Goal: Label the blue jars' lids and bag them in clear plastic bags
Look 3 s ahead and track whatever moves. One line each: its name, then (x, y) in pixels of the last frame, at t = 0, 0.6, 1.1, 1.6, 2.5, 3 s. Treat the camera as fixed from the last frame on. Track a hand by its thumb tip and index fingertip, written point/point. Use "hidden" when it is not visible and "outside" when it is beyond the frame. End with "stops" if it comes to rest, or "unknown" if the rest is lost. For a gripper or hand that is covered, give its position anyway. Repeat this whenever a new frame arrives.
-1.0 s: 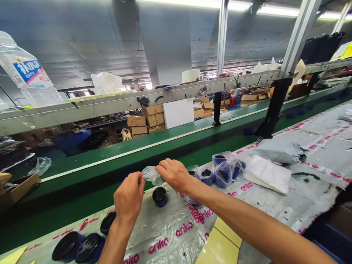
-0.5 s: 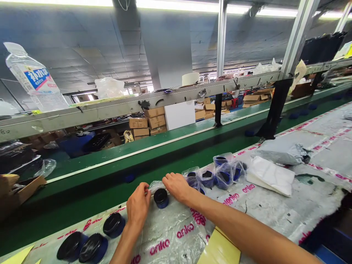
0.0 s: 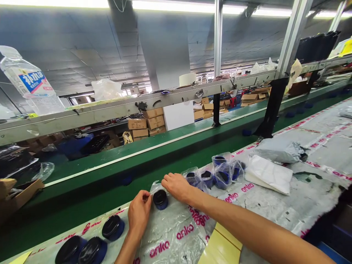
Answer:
clear plastic bag: (157, 188) (158, 189) (159, 193) (158, 192) (155, 189) (167, 199)
blue jar with black lid: (160, 199) (159, 200) (160, 199) (158, 200) (167, 200) (172, 200)
left hand: (153, 193)/(150, 196) (151, 208)/(154, 211) (150, 209)/(155, 210) (156, 204)/(155, 207) (151, 188)/(151, 192) (173, 205)/(171, 194)
right hand: (167, 187)/(166, 187) (170, 203)/(170, 203) (173, 207)/(173, 208) unknown

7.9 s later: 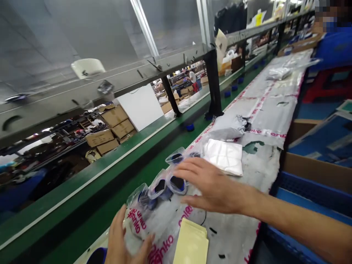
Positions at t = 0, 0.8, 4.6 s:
bagged blue jar: (159, 189) (137, 206) hidden
left hand: (149, 218)/(124, 199) (142, 203)/(142, 207) unknown
right hand: (184, 199)/(174, 175) (150, 207)/(144, 196) (185, 185)/(172, 176)

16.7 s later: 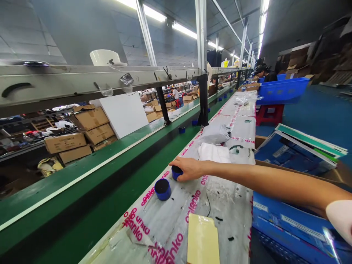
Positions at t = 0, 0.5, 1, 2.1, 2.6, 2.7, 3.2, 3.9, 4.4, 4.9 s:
blue jar with black lid: (163, 189) (166, 190) (166, 188) (164, 190) (165, 191) (164, 190) (164, 190) (162, 192) (158, 195) (160, 198)
blue jar with black lid: (177, 172) (189, 173) (188, 173) (182, 171) (181, 173) (182, 173) (181, 174) (175, 172) (175, 179) (174, 182)
right hand: (179, 179)/(170, 164) (190, 181)/(177, 167) (194, 180)/(184, 165) (183, 180)/(173, 166) (186, 179)/(171, 169) (186, 180)/(172, 168) (184, 183)/(173, 168) (174, 182)/(173, 169) (178, 190)/(166, 176) (175, 196)/(173, 178)

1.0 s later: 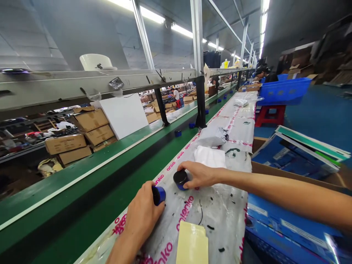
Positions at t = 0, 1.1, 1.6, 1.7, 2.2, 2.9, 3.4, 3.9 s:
blue jar with black lid: (158, 195) (155, 197) (157, 198) (156, 197) (156, 197) (154, 199) (150, 203) (152, 205)
blue jar with black lid: (181, 179) (175, 177) (174, 180) (174, 179) (174, 180) (168, 178) (167, 185) (166, 188)
left hand: (158, 200)/(156, 188) (159, 201)/(152, 186) (160, 206)/(153, 181) (157, 207)/(150, 182) (163, 201)/(149, 182) (159, 199)/(152, 190) (155, 206)/(147, 197) (156, 209)/(148, 196)
right hand: (187, 187)/(177, 171) (176, 186)/(166, 172) (179, 186)/(164, 175) (178, 186)/(165, 174) (176, 190)/(166, 174) (166, 188)/(166, 175) (169, 197)/(159, 182) (166, 204)/(166, 184)

